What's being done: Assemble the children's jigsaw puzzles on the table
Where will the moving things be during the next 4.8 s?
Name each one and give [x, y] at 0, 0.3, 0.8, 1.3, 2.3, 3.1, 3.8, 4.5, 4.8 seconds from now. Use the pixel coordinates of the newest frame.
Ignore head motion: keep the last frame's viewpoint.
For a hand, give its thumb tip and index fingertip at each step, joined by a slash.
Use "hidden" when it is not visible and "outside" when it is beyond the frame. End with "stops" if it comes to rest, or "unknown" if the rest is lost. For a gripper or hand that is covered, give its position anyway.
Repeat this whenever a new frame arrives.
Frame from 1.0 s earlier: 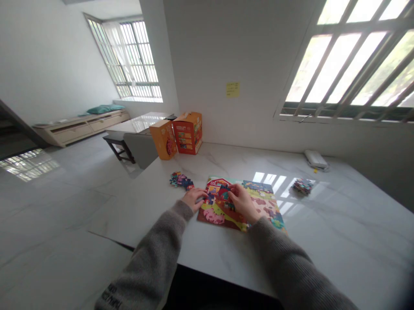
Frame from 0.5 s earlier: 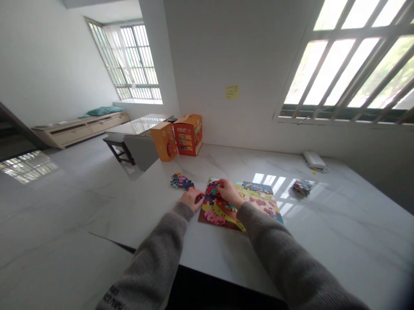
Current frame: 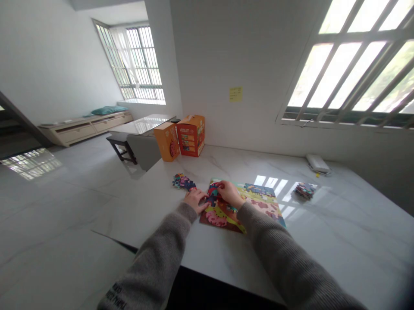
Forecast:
red and teal jigsaw piece: [213, 193] [215, 192] hidden hidden [220, 202] [226, 201] [223, 202] [200, 187] [208, 185]
left hand: [208, 204]/[208, 198] [205, 200]/[208, 197] [186, 187]/[188, 184] [192, 191]/[194, 187] [219, 200]/[216, 197] [224, 208]/[218, 211] [221, 203]/[214, 208] [205, 188]/[206, 188] [211, 194]/[213, 188]
right hand: [219, 189]/[216, 187] [221, 187]/[218, 185] [223, 203]/[219, 199] [230, 208]/[224, 204] [226, 203]/[228, 208] [230, 200]/[226, 200] [229, 208]/[226, 198] [229, 207]/[230, 197] [231, 206]/[231, 196]

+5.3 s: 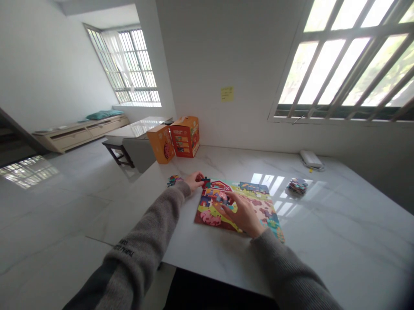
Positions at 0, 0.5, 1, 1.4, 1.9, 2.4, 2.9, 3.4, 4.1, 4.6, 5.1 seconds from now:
red and teal jigsaw piece: [205, 181] [197, 182] stops
left hand: [204, 184]/[202, 180] [193, 181]/[194, 178] [201, 201]/[206, 199] [203, 202]/[206, 200] [194, 196]/[203, 195] [195, 199]/[204, 199] [195, 199]/[204, 199] [196, 201]/[202, 201] [195, 200]/[199, 199] [198, 203]/[200, 202] [181, 188]/[184, 186]
right hand: [224, 205]/[224, 194] [222, 207]/[222, 197] [211, 217]/[211, 208] [214, 214]/[214, 206] [209, 214]/[210, 206] [209, 211]/[207, 206] [207, 213]/[202, 205] [208, 212]/[203, 206] [211, 210]/[208, 205] [209, 210]/[207, 206] [215, 207]/[211, 204]

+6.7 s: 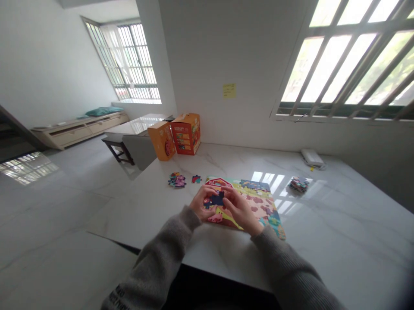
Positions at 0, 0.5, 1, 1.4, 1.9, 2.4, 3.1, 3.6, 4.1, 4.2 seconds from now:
left hand: [216, 207]/[216, 195] [216, 197]/[215, 192] [217, 198]/[215, 191] [216, 199]/[214, 189] [217, 202]/[212, 193] [213, 197]/[210, 195] [216, 206]/[208, 197] [211, 195]/[209, 191] [214, 197]/[210, 196] [213, 197]/[211, 196]
right hand: [223, 199]/[220, 190] [226, 196]/[228, 196] [224, 197]/[221, 189] [224, 199]/[220, 191] [220, 208]/[216, 198] [220, 209]/[217, 195] [222, 205]/[222, 189] [221, 209]/[219, 205] [216, 211]/[220, 204] [217, 211]/[220, 204]

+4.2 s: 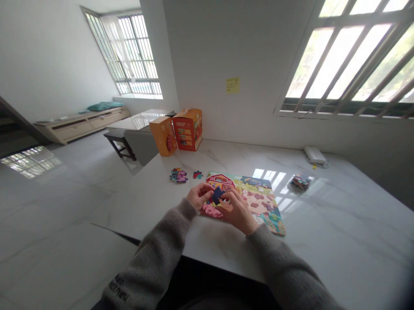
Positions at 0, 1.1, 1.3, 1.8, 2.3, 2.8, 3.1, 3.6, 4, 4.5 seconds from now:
dark blue corner jigsaw piece: [217, 195] [216, 195] [215, 194] [217, 194] [214, 179] [213, 175] [213, 174] [212, 174] [212, 174] hidden
left hand: [215, 192]/[213, 191] [206, 182]/[205, 182] [207, 185]/[207, 185] [215, 194]/[215, 188] [206, 193]/[208, 188] [206, 194]/[208, 191] [206, 194]/[208, 191] [206, 194]/[208, 191] [187, 184]/[189, 181] [177, 183]/[179, 177]
right hand: [218, 206]/[221, 200] [221, 204]/[219, 197] [221, 203]/[219, 196] [223, 203]/[220, 193] [219, 182]/[218, 178] [216, 178]/[215, 176] [216, 177]/[215, 175] [215, 177]/[214, 174] [216, 174]/[214, 171] [200, 179]/[198, 176]

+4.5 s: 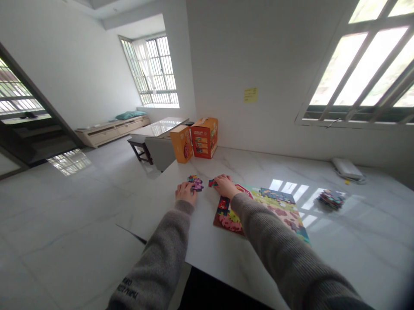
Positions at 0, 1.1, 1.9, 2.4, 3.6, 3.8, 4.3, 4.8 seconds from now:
red and teal jigsaw piece: [212, 183] [227, 193] [234, 204] [237, 203] [243, 202] [242, 204] [232, 208] [234, 210]
left hand: [194, 191]/[196, 185] [226, 196]/[224, 191] [232, 202]/[228, 202] [231, 201]/[229, 198] [226, 198]/[225, 196] [235, 208]/[234, 202] [231, 201]/[224, 200] [233, 205]/[228, 205]
right hand: [216, 187]/[213, 185] [232, 193]/[236, 194] [241, 215]/[235, 205] [243, 213]/[241, 198] [246, 211]/[246, 197] [243, 213]/[244, 198] [239, 220]/[235, 213] [240, 220]/[236, 212]

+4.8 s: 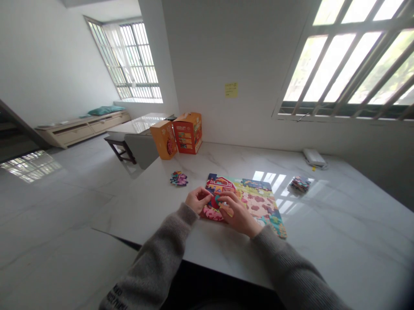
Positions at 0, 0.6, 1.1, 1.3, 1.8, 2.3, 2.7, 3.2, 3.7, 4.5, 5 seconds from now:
red and teal jigsaw piece: [215, 201] [215, 200] [215, 198] [217, 201] [218, 214] stops
left hand: [214, 196]/[210, 197] [214, 195]/[208, 196] [210, 193]/[207, 197] [204, 194]/[201, 199] [206, 215]/[206, 208] [206, 217]/[206, 209] [200, 210]/[206, 208] [201, 210]/[205, 208] [202, 209]/[205, 208] [180, 180]/[177, 176] [183, 178]/[181, 173]
right hand: [221, 209]/[217, 202] [220, 210]/[217, 202] [223, 206]/[220, 197] [222, 210]/[221, 201] [223, 220]/[223, 216] [220, 222]/[220, 215] [225, 227]/[217, 220] [223, 223]/[217, 218] [225, 217]/[219, 206] [238, 209]/[233, 205] [239, 208]/[234, 205]

